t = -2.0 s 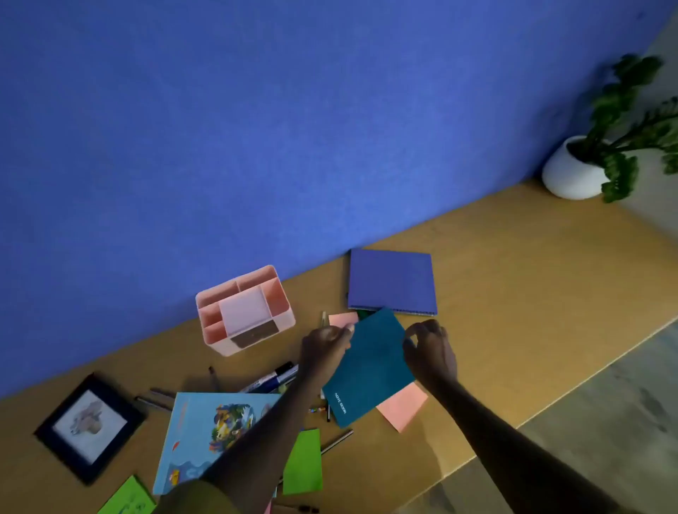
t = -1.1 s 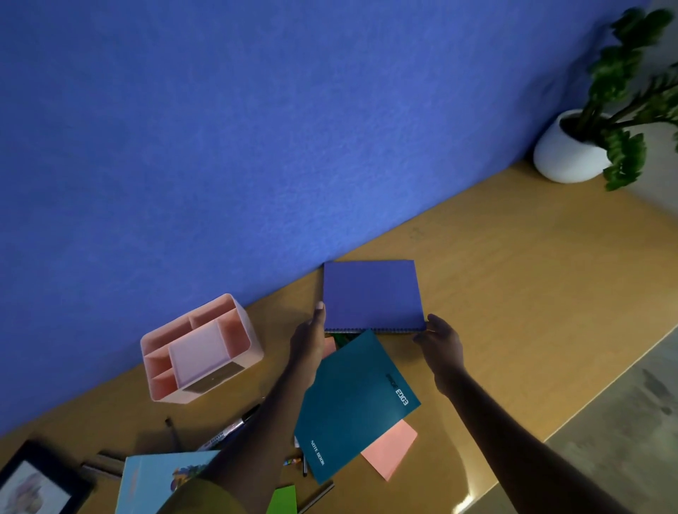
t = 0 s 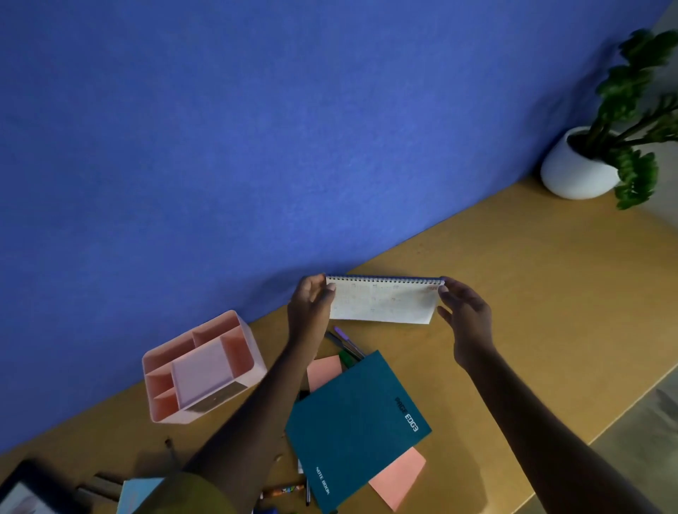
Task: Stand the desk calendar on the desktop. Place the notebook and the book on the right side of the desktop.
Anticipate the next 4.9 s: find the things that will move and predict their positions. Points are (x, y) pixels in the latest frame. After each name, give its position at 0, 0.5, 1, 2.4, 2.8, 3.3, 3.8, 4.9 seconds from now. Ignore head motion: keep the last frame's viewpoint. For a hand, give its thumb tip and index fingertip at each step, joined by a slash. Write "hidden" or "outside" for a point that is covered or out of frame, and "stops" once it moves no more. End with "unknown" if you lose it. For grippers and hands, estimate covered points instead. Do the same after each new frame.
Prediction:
spiral desk calendar: (382, 300) (388, 268) (389, 270) (383, 278) (389, 278) stops
teal notebook: (356, 429) (356, 429) (356, 429) (356, 429) (356, 429) (356, 429) (365, 431) (468, 384)
left hand: (331, 285)/(328, 280) (342, 272)/(337, 244) (345, 297)/(333, 249) (319, 322)/(316, 276) (301, 368)/(296, 338) (319, 407)/(320, 382) (333, 394)/(332, 382) (439, 418)/(437, 395)
right hand: (443, 292)/(440, 282) (438, 266)/(433, 248) (420, 288)/(436, 250) (408, 285)/(418, 275) (430, 296)/(458, 286) (404, 506)/(399, 498) outside/(367, 513) (525, 412)/(520, 395)

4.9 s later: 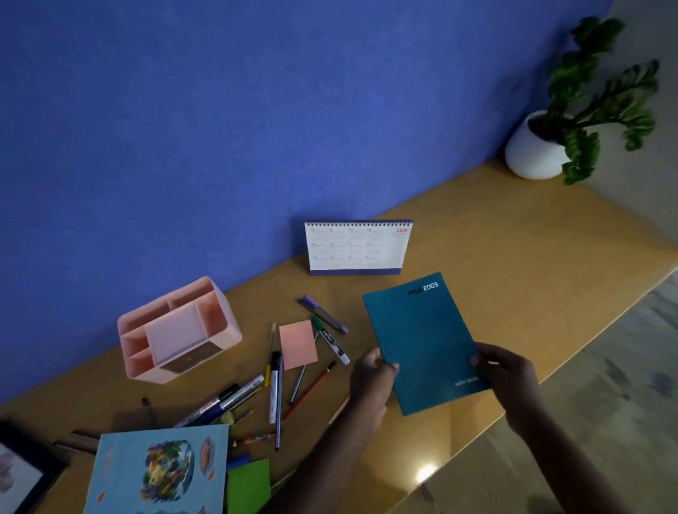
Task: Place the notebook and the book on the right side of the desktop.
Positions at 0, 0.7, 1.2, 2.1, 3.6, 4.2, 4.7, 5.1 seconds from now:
teal notebook: (426, 341) (430, 333) (438, 325) (438, 325) (438, 325) hidden hidden hidden
light blue illustrated book: (157, 474) (157, 474) (157, 474) (165, 484) (395, 353) (433, 332) stops
left hand: (397, 368)/(397, 349) (425, 366)/(410, 345) (405, 392)/(390, 370) outside (327, 324)/(334, 306) (388, 307)/(391, 280) (380, 304)/(387, 282) (377, 307)/(384, 287)
right hand: (473, 362)/(469, 347) (482, 331)/(477, 326) (437, 351)/(441, 332) (208, 492)/(205, 497) (429, 401)/(435, 395) (461, 371)/(468, 370) (453, 373)/(478, 369) (429, 397)/(461, 378)

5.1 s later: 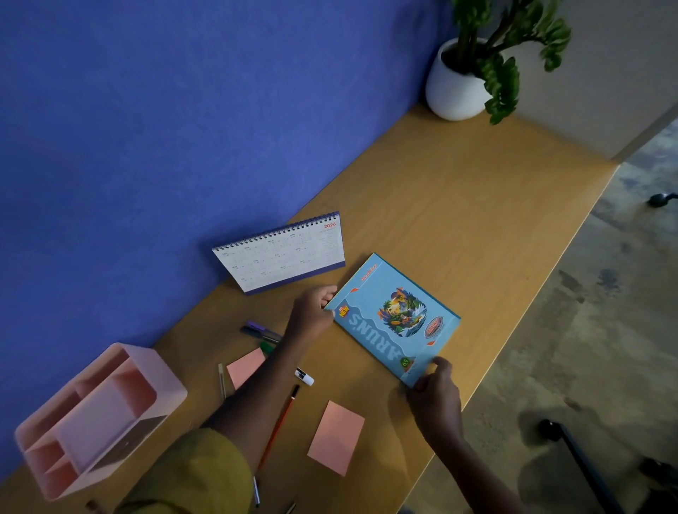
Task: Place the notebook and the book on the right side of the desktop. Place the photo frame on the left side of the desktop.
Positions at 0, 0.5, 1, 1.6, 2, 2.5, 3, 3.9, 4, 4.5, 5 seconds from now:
light blue illustrated book: (394, 318) (393, 317) (392, 314) (391, 314) (383, 309) stops
left hand: (328, 312)/(331, 286) (330, 316)/(335, 297) (326, 310)/(328, 294) (326, 315)/(321, 301) (327, 370)/(323, 350) outside outside outside outside outside outside
right hand: (404, 392)/(431, 361) (408, 389)/(427, 375) (407, 387)/(420, 380) (406, 388)/(420, 383) (373, 412)/(384, 398) (262, 491)/(259, 475) outside outside outside outside outside

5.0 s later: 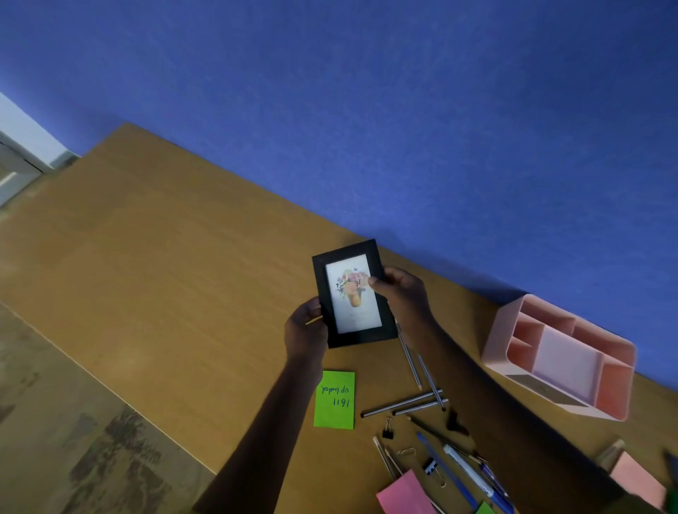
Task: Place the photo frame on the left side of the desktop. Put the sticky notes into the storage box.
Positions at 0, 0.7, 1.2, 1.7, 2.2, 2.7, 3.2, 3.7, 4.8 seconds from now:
black photo frame: (354, 294) (354, 286) (347, 282) (354, 267) (349, 253) stops
green sticky note pad with writing: (335, 400) (335, 400) (335, 400) (335, 400) (335, 400) (335, 400) (335, 400) (341, 399) (548, 436)
left hand: (325, 331)/(331, 302) (324, 308)/(317, 279) (322, 295)/(319, 266) (325, 280)/(326, 252) (321, 263)/(324, 239) (321, 287)/(313, 265) (345, 412)/(338, 365) (334, 447)/(336, 376) (547, 420)/(553, 411)
right hand: (370, 283)/(370, 276) (364, 272)/(364, 267) (353, 277)/(354, 268) (361, 269)/(361, 255) (354, 257)/(356, 243) (368, 274)/(379, 252) (398, 408)/(407, 386) outside/(461, 508) (566, 434)/(566, 425)

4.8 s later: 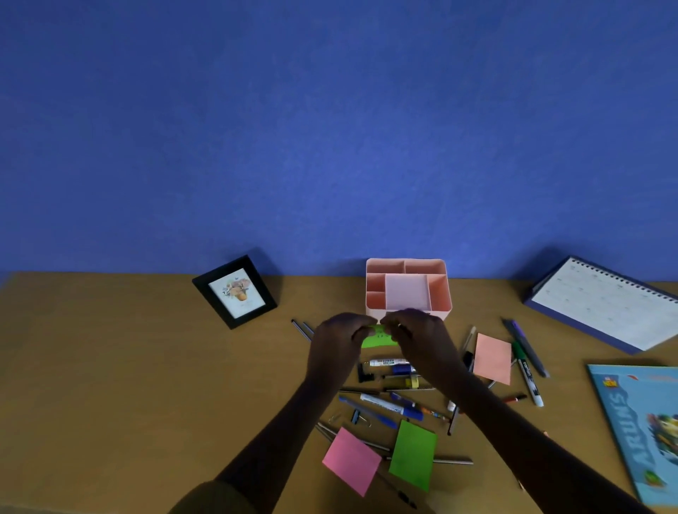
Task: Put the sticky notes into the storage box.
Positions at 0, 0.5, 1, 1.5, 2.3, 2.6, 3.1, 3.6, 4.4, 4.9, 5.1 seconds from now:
green sticky note pad with writing: (378, 337) (387, 261) (389, 270) stops
bright pink sticky note pad: (352, 461) (352, 461) (352, 461) (352, 461) (352, 461) (352, 461) (352, 461) (354, 446) (381, 302) (383, 254) (383, 259)
left hand: (371, 327)/(374, 320) (374, 259)/(371, 257) (372, 268)/(376, 263) (368, 275)/(374, 260) (339, 417)/(331, 394) (337, 448)/(322, 427) (339, 455)/(328, 445) (332, 442)/(337, 434) (361, 289)/(369, 281) (363, 248)/(370, 246) (366, 251)/(371, 251)
right hand: (387, 330)/(384, 324) (403, 257)/(400, 256) (406, 266)/(400, 264) (399, 277)/(393, 264) (383, 427)/(373, 412) (368, 460)/(363, 437) (370, 469)/(361, 442) (366, 438)/(362, 417) (403, 290)/(396, 285) (402, 243)/(398, 246) (401, 250)/(396, 254)

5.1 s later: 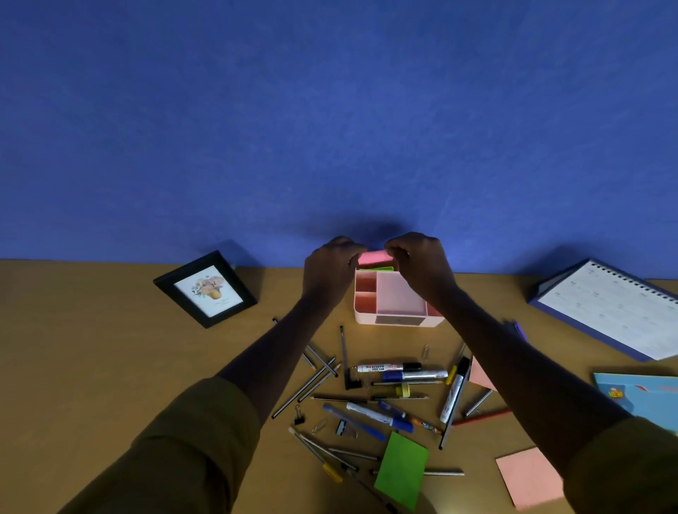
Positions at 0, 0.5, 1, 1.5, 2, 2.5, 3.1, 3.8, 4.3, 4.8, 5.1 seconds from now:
plain green sticky note pad: (402, 469) (402, 469) (402, 469) (402, 469) (402, 469) (408, 483) (413, 483) (409, 398) (391, 277) (380, 255) (372, 252)
left hand: (354, 250)/(361, 249) (360, 267)/(364, 263) (358, 261)/(363, 255) (373, 370)/(378, 374) (382, 448)/(377, 463) (393, 461)/(386, 469) (398, 455)/(397, 454) (384, 364)/(387, 356) (366, 262)/(367, 258) (359, 246)/(358, 247) (350, 245)/(349, 246)
right hand: (395, 249)/(390, 252) (398, 266)/(387, 260) (402, 267)/(391, 257) (426, 357)/(419, 346) (429, 471)/(421, 458) (421, 481)/(416, 456) (435, 461)/(429, 446) (431, 363)/(425, 357) (418, 260)/(411, 257) (401, 245)/(398, 250) (392, 244)/(388, 252)

